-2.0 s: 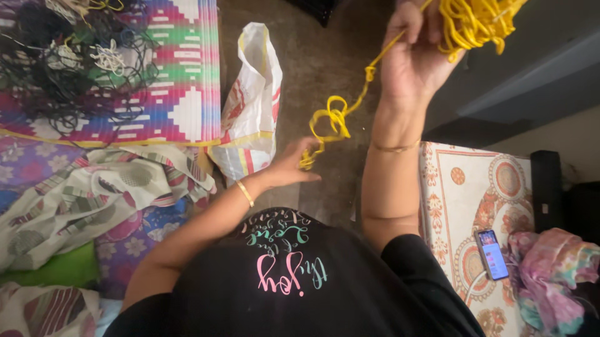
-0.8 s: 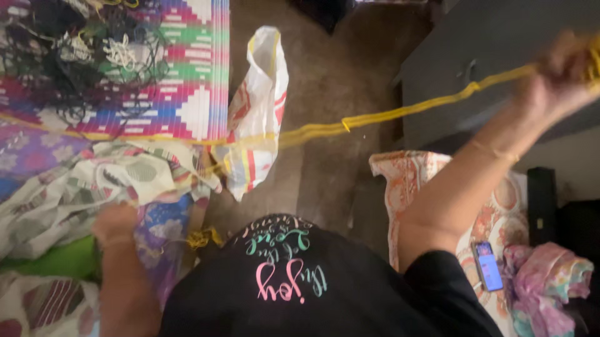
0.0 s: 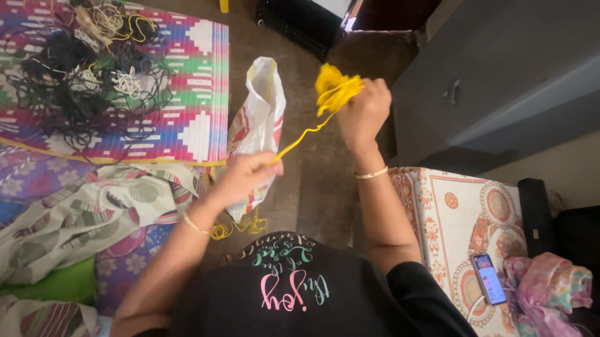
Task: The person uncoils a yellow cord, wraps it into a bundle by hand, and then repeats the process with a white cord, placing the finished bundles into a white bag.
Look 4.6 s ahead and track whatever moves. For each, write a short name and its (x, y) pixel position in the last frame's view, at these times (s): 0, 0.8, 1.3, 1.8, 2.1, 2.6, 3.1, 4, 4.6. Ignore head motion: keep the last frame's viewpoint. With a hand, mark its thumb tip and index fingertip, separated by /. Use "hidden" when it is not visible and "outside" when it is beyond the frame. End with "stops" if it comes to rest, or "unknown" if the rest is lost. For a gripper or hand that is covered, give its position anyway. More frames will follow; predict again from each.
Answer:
yellow cord: (336, 90) (369, 117) (363, 167) (358, 134) (319, 183) (353, 140) (385, 167) (384, 146) (294, 202)
left hand: (278, 169)/(279, 170) (302, 183)/(305, 189) (302, 175)/(300, 185) (305, 188)/(308, 189) (293, 159)/(291, 172) (302, 174)/(301, 177) (305, 165)/(300, 177) (315, 192)/(324, 182) (290, 168)/(293, 176)
right hand: (335, 90)/(342, 91) (373, 119)/(380, 124) (354, 156)/(352, 156) (373, 137)/(377, 138) (318, 176)/(319, 175) (362, 142)/(369, 148) (383, 152)/(376, 159) (384, 134)/(377, 144) (289, 197)/(296, 192)

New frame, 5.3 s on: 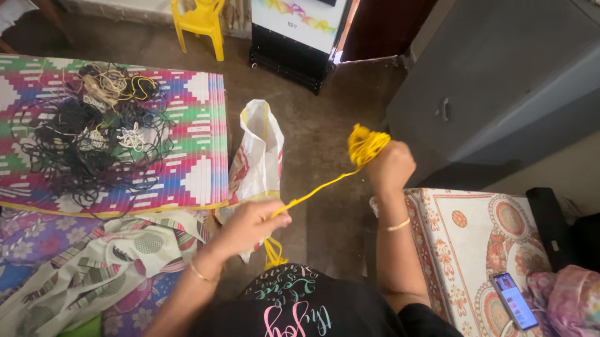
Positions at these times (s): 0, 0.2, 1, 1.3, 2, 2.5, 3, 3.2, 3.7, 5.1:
yellow cord: (366, 146) (321, 185) (319, 170) (301, 237) (356, 182) (353, 189) (362, 167) (343, 164) (300, 246) (299, 216)
left hand: (285, 223)/(281, 224) (254, 171)/(256, 172) (292, 216)/(291, 214) (286, 201)/(287, 203) (304, 236)/(301, 195) (286, 194)/(287, 179) (298, 227)/(292, 228) (304, 239)/(294, 235) (286, 203)/(287, 211) (284, 213)/(283, 211)
right hand: (374, 142)/(386, 149) (335, 184)/(343, 185) (323, 174)/(339, 176) (301, 235)/(308, 227) (362, 168)/(352, 171) (354, 179)/(341, 189) (360, 159)/(351, 161) (339, 161)/(334, 163) (297, 246)/(297, 241) (305, 214)/(315, 210)

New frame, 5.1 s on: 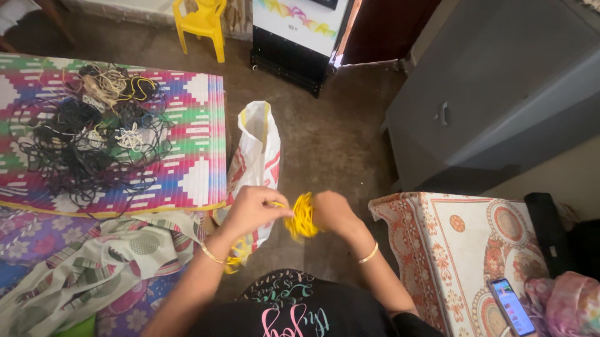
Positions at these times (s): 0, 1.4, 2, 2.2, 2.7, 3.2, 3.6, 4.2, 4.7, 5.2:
yellow cord: (301, 217) (292, 243) (381, 156) (387, 157) (319, 195) (380, 175) (438, 156) (498, 158) (321, 189) (327, 161)
left hand: (286, 214)/(284, 212) (276, 196)/(279, 191) (285, 236)/(284, 229) (273, 215)/(264, 210) (315, 238)/(317, 203) (270, 209)/(274, 197) (255, 225)/(245, 217) (117, 244)/(105, 251) (238, 237)/(230, 202) (280, 230)/(274, 241)
right hand: (307, 215)/(317, 211) (303, 235)/(307, 229) (380, 154)/(394, 162) (385, 153)/(397, 162) (309, 186)/(306, 188) (381, 167)/(380, 156) (451, 147)/(448, 138) (514, 150)/(501, 142) (315, 193)/(315, 182) (326, 165)/(335, 166)

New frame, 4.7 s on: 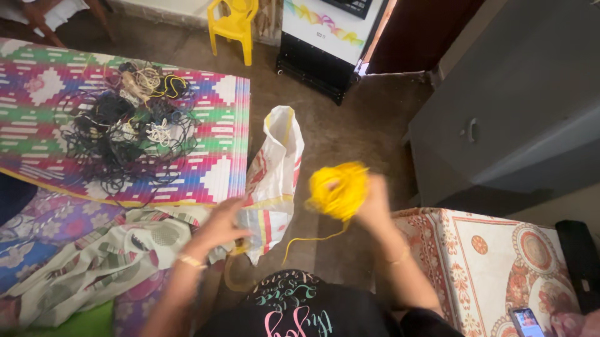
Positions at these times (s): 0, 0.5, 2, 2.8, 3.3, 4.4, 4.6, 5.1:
yellow cord: (337, 190) (345, 164) (328, 225) (307, 231) (313, 253) (343, 186) (357, 180) (378, 182)
left hand: (251, 232)/(245, 198) (293, 228)/(286, 239) (300, 218)/(302, 231) (289, 233)/(292, 232) (279, 260)/(282, 253) (223, 203)/(227, 197) (252, 214)/(260, 207) (268, 215)/(267, 211)
right hand: (331, 194)/(332, 183) (344, 167)/(353, 169) (318, 229)/(318, 224) (321, 228)/(326, 228) (304, 263)/(293, 251) (346, 178)/(329, 176) (360, 179)/(350, 171) (379, 178)/(372, 172)

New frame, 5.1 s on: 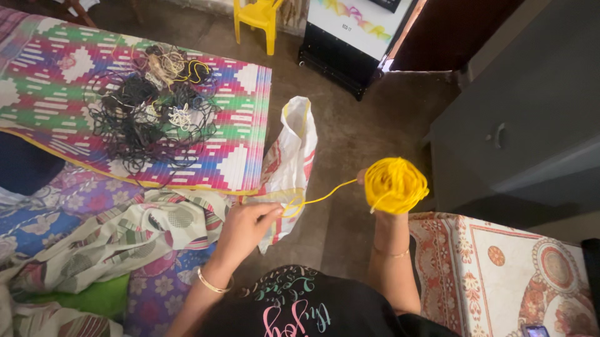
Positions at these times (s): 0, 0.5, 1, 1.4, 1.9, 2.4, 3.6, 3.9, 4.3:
yellow cord: (395, 185) (391, 205) (362, 196) (403, 171) (424, 165) (364, 181) (360, 173) (305, 230) (306, 234)
left hand: (279, 211)/(278, 206) (220, 175)/(225, 177) (196, 183)/(207, 201) (246, 215)/(229, 219) (247, 281)/(238, 273) (242, 292)/(237, 280) (320, 245)/(310, 246) (297, 204)/(302, 215) (303, 196)/(311, 204)
right hand: (396, 181)/(389, 175) (355, 191)/(355, 187) (335, 186)/(333, 184) (404, 158)/(397, 157) (426, 152)/(420, 152) (375, 185)/(378, 188) (368, 176)/(372, 176) (312, 223)/(314, 217) (302, 233)/(303, 226)

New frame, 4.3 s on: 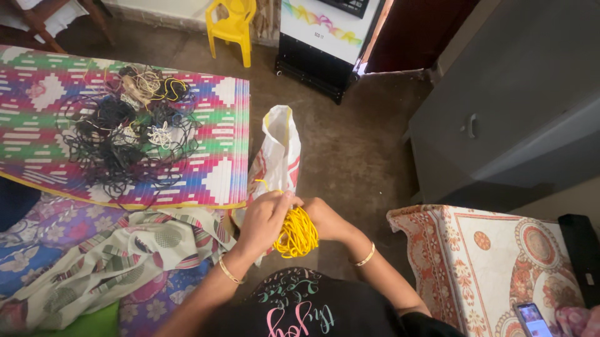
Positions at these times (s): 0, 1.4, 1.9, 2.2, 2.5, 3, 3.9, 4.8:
yellow cord: (295, 232) (286, 222) (295, 213) (310, 176) (334, 149) (344, 160) (311, 167) (294, 194)
left hand: (288, 195)/(297, 203) (287, 226)/(268, 199) (287, 229)/(276, 188) (292, 221)/(294, 213) (300, 242)/(284, 238) (243, 206)/(221, 216) (286, 214)/(283, 215) (272, 212)/(269, 216)
right hand: (292, 232)/(293, 225) (286, 230)/(284, 221) (285, 212)/(279, 208) (307, 168)/(301, 166) (332, 149)/(323, 151) (350, 154)/(347, 161) (298, 160)/(299, 161) (284, 192)/(278, 187)

